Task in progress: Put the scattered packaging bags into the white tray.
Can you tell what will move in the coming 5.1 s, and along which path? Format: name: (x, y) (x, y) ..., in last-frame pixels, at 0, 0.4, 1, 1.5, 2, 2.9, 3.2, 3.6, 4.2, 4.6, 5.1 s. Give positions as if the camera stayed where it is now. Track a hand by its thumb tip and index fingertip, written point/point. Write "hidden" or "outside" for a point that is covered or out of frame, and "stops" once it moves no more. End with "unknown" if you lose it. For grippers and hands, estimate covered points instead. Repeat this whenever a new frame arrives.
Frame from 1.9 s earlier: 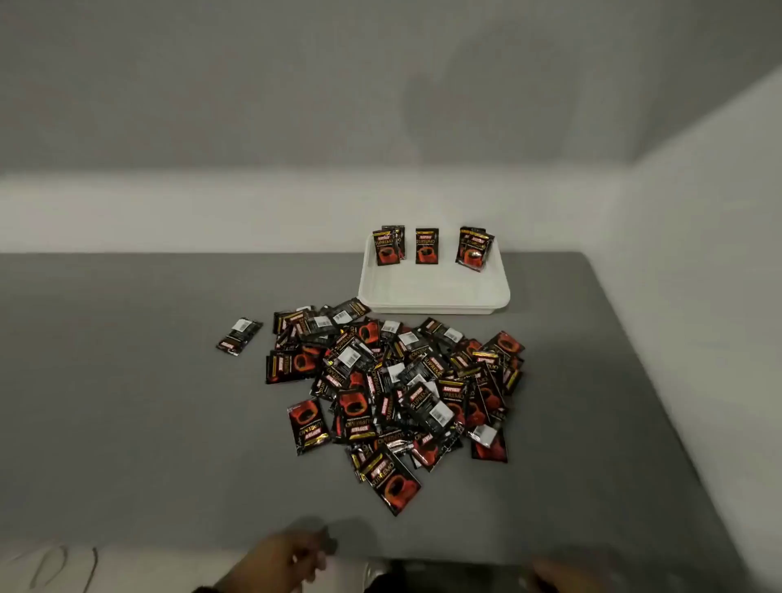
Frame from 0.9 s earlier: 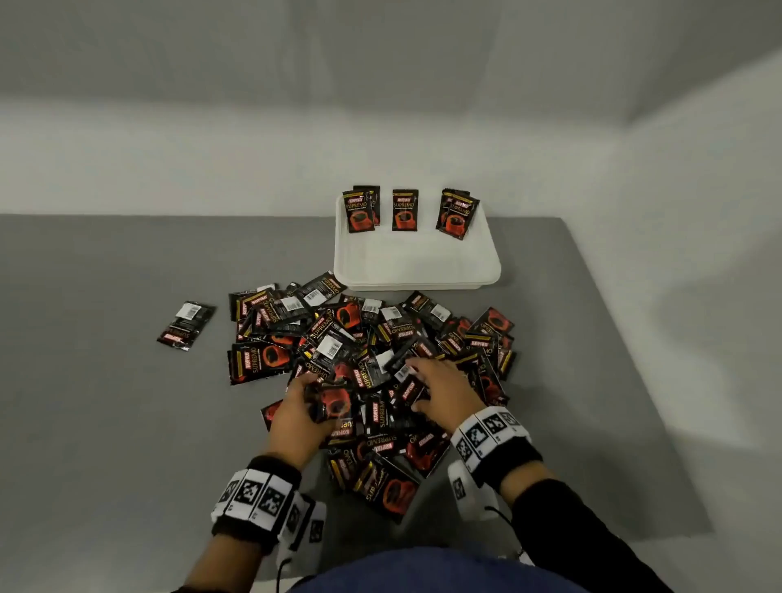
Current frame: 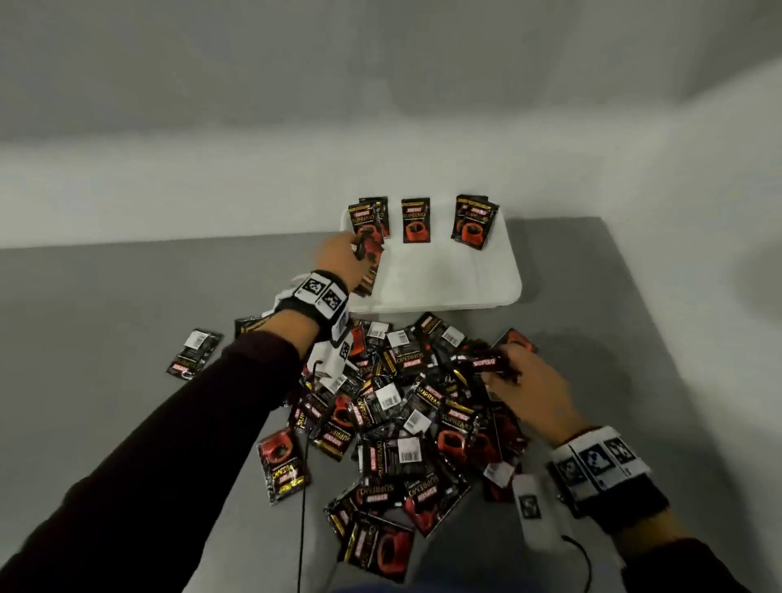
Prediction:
small bunch of black coffee sachets: (368, 260) (369, 276) (362, 280) stops
small bunch of black coffee sachets: (484, 362) (429, 267) (383, 289) stops
bunch of black and red coffee sachets: (330, 382) (330, 382) (330, 382) (329, 388) (323, 384) (282, 470) (295, 474) (281, 476) (314, 429) (315, 432) (301, 421)
bunch of black coffee sachets with barcode: hidden hidden hidden (385, 403) (385, 404) (374, 426) (373, 428) (379, 434) (379, 426) (382, 422) (401, 411)
left hand: (369, 256)/(363, 245) (368, 280)/(354, 260) (308, 384)/(308, 378) (341, 408)/(322, 367) (330, 397)/(321, 366) (274, 479)/(276, 449) (289, 493)/(284, 446) (277, 491)/(275, 441) (303, 442)/(310, 405) (305, 446)/(312, 407) (296, 426)/(298, 383)
right hand: (482, 370)/(483, 359) (421, 265)/(432, 243) (368, 276)/(391, 257) (419, 440)/(393, 405) (418, 413)/(398, 395) (380, 438)/(370, 407) (386, 470)/(367, 441) (392, 467)/(371, 432) (385, 439)/(381, 401) (392, 439)/(377, 393) (407, 418)/(397, 383)

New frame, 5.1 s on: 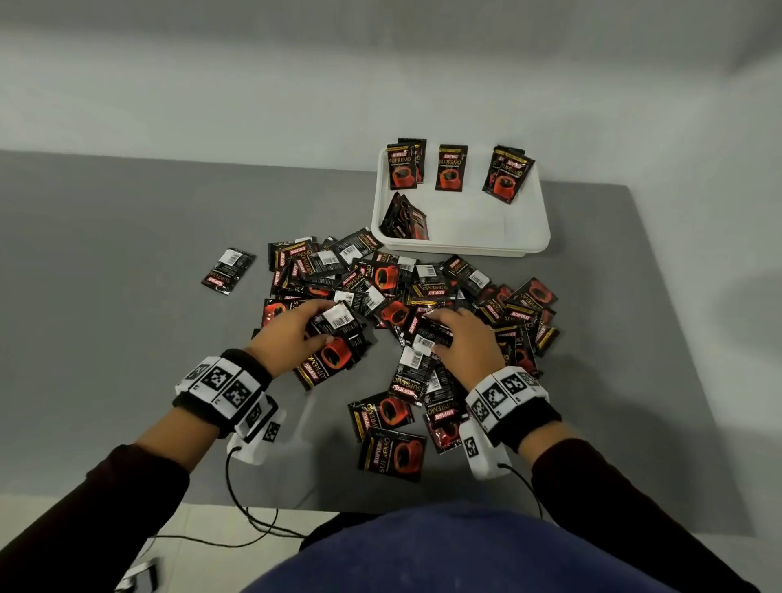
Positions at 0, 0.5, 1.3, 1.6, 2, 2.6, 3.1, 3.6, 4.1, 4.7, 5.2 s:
bunch of black and red coffee sachets: (336, 334) (383, 214) (444, 212) (440, 222) (440, 221) (440, 221) (432, 220) (418, 219) stops
bunch of black coffee sachets with barcode: (428, 336) (433, 335) (529, 326) (535, 313) (543, 291) (478, 201) (448, 212) (439, 218) stops
thick stack of black coffee sachets: hidden hidden hidden hidden hidden hidden hidden hidden (416, 364) (408, 368) (381, 404)
handful of black and red coffee sachets: hidden hidden hidden hidden hidden hidden hidden hidden (432, 318) (433, 316) (433, 403)
left hand: (331, 337)/(334, 300) (378, 211)/(374, 171) (438, 200)/(446, 181) (444, 202)/(435, 198) (441, 211)/(421, 215) (446, 224)/(422, 192) (440, 230)/(428, 198) (431, 233)/(414, 202) (381, 291)/(385, 278) (403, 380)/(392, 337) (371, 414)/(374, 387)
right hand: (433, 343)/(427, 311) (436, 346)/(439, 325) (523, 333)/(532, 313) (529, 320)/(541, 303) (536, 293)/(546, 282) (477, 207)/(491, 202) (443, 222)/(449, 222) (428, 225)/(452, 214) (458, 278)/(461, 259) (439, 313)/(445, 285) (439, 405)/(436, 374)

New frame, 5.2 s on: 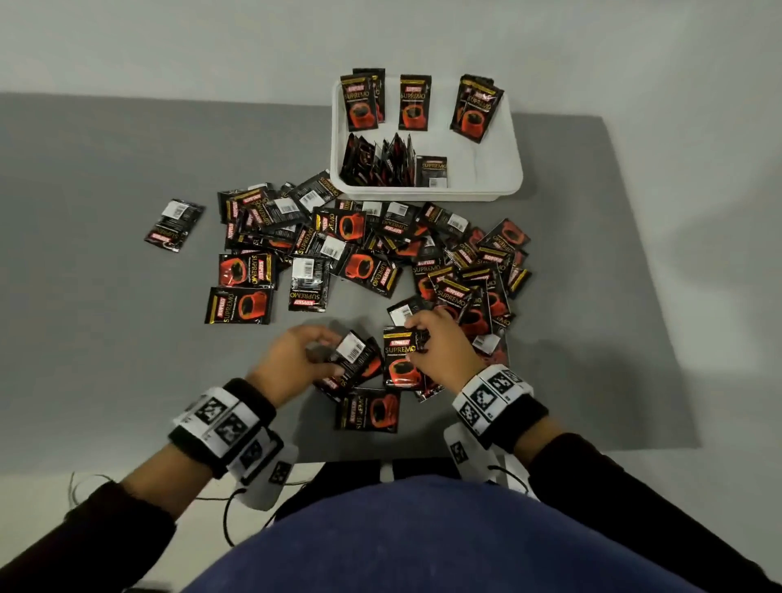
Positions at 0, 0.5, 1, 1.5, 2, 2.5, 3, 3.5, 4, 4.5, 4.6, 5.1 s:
thick stack of black coffee sachets: (348, 359) (364, 358) (330, 334) (364, 390) (366, 386) (427, 333) (416, 337) (403, 291) (385, 244) (319, 290) (316, 296) (317, 300)
handful of black and red coffee sachets: (402, 355) (403, 351) (435, 369) (439, 362) (471, 308) (468, 296) (490, 290) (475, 273) (397, 241) hidden hidden hidden
left hand: (339, 370)/(340, 343) (350, 366)/(353, 335) (319, 344)/(325, 311) (349, 386)/(366, 364) (351, 382)/(368, 361) (413, 334)/(425, 329) (408, 335)/(419, 316) (398, 302)/(402, 277) (388, 268)/(386, 231) (305, 260)/(345, 263) (313, 265)/(340, 266) (332, 279)/(341, 270)
right hand: (409, 356)/(404, 326) (411, 353)/(413, 308) (450, 374)/(443, 371) (450, 372)/(429, 343) (467, 317)/(474, 284) (461, 314)/(470, 277) (484, 306)/(487, 275) (474, 285)/(476, 252) (384, 262)/(394, 217) (322, 328)/(322, 261) (325, 329)/(331, 286) (406, 307)/(412, 281)

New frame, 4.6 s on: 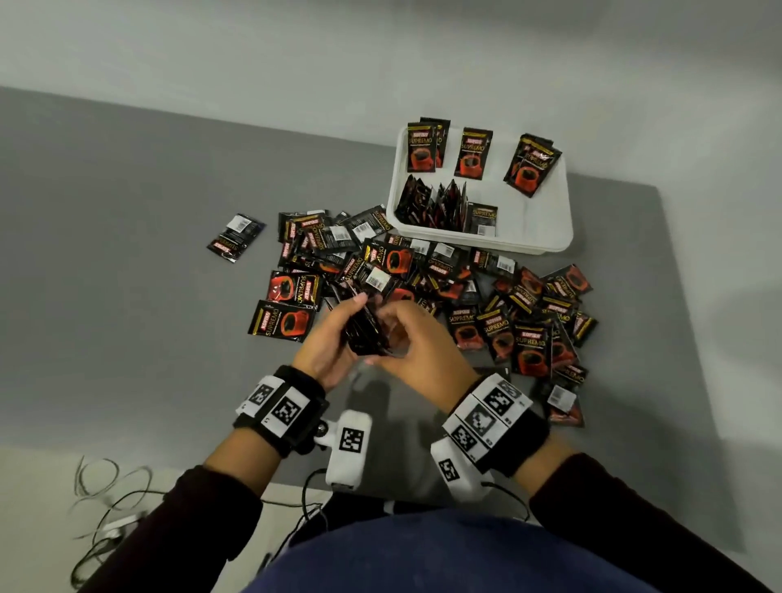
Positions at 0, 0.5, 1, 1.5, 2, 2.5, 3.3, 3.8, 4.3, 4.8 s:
thick stack of black coffee sachets: (362, 326) (360, 330) (369, 338) (363, 341) (371, 340) (371, 343) (452, 234) (501, 213) (489, 211) (478, 220)
black sachet with red cup: (464, 329) (468, 332) (460, 331) (448, 339) (389, 334) hidden hidden hidden hidden hidden
black sachet with barcode: (471, 389) (471, 389) (471, 389) (471, 389) (472, 390) (474, 392) (518, 352) (555, 351) (557, 345) (558, 355)
left hand: (364, 296)/(387, 300) (378, 311)/(387, 303) (388, 322)/(393, 311) (378, 322)/(387, 302) (382, 311)/(402, 317) (387, 313)/(397, 317) (455, 227)/(445, 189) (504, 200)/(496, 175) (495, 220)/(469, 176) (505, 220)/(496, 183)
right hand: (365, 359)/(376, 318) (443, 348)/(452, 323) (470, 338)/(473, 324) (451, 336)/(456, 329) (383, 324)/(385, 322) (453, 370)/(448, 341) (543, 360)/(546, 349) (585, 356)/(603, 353) (593, 350)/(610, 346) (591, 356)/(607, 353)

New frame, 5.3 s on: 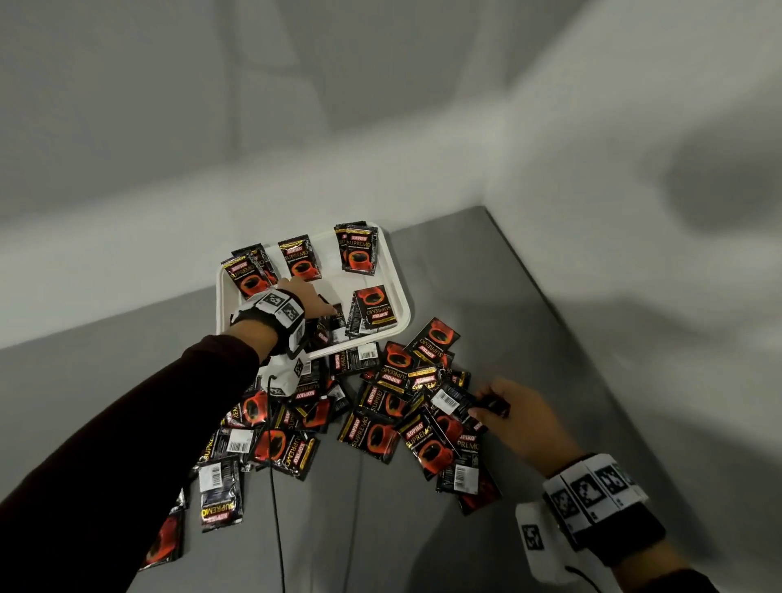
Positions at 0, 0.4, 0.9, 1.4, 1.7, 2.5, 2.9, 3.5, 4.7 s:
thick stack of black coffee sachets: (325, 324) (328, 325) (308, 324) stops
black sachet with barcode: (458, 403) (367, 304) (323, 314) hidden hidden hidden hidden hidden hidden
stack of black coffee sachets with barcode: hidden (221, 494) (221, 494) (223, 492) (227, 482) (196, 512) (164, 511) (152, 569) (324, 305)
few black and red coffee sachets: hidden hidden hidden hidden (314, 408) (304, 406) (285, 409) (300, 407) (353, 311)
left hand: (337, 305)/(309, 299) (325, 313)/(315, 302) (295, 300)/(307, 289) (210, 483)/(197, 479) (238, 493)/(198, 470) (191, 522)/(182, 504) (155, 522)/(159, 506) (142, 579)/(148, 552) (335, 303)/(329, 308)
right hand: (469, 413)/(473, 408) (371, 311)/(371, 309) (316, 325)/(325, 316) (292, 431)/(292, 402) (310, 416)/(303, 408) (314, 429)/(324, 413) (307, 423)/(271, 415) (274, 429)/(296, 393) (355, 292)/(353, 295)

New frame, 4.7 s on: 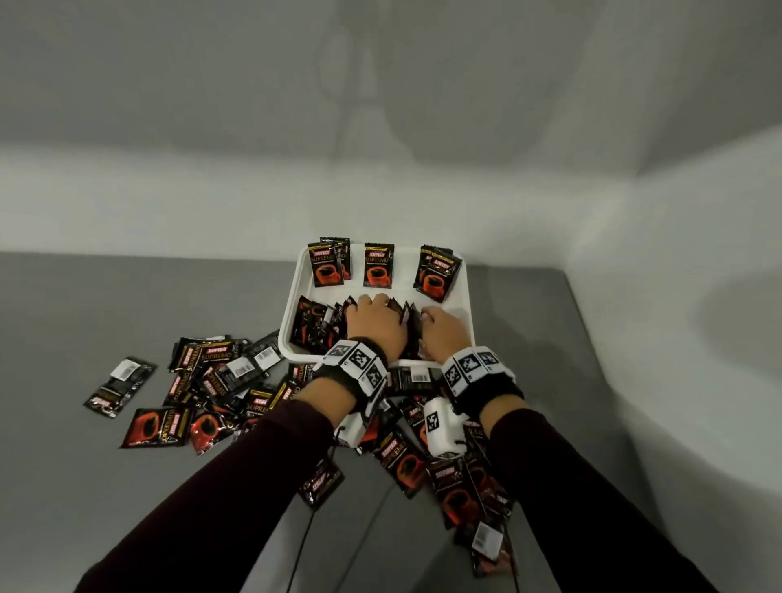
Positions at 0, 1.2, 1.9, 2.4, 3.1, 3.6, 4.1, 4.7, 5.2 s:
fanned bunch of red-cup coffee sachets: (156, 427) (176, 425) (216, 428) (210, 443) (251, 443) (185, 417) (141, 388) (144, 422) (278, 374)
bunch of red-cup coffee sachets: hidden (346, 442) (333, 460) (343, 468) (353, 476) (350, 498) (297, 449) (313, 451) (459, 328)
left hand: (405, 318)/(394, 320) (183, 448)/(171, 407) (222, 436)/(210, 425) (208, 467)/(213, 436) (251, 443)/(266, 407) (175, 422)/(179, 389) (131, 394)/(127, 372) (143, 419)/(130, 392) (278, 377)/(262, 335)
right hand: (426, 313)/(420, 315) (346, 451)/(354, 405) (348, 467)/(336, 428) (346, 476)/(347, 439) (368, 470)/(353, 456) (362, 497)/(355, 473) (305, 458)/(298, 424) (325, 465)/(307, 433) (456, 325)/(469, 297)

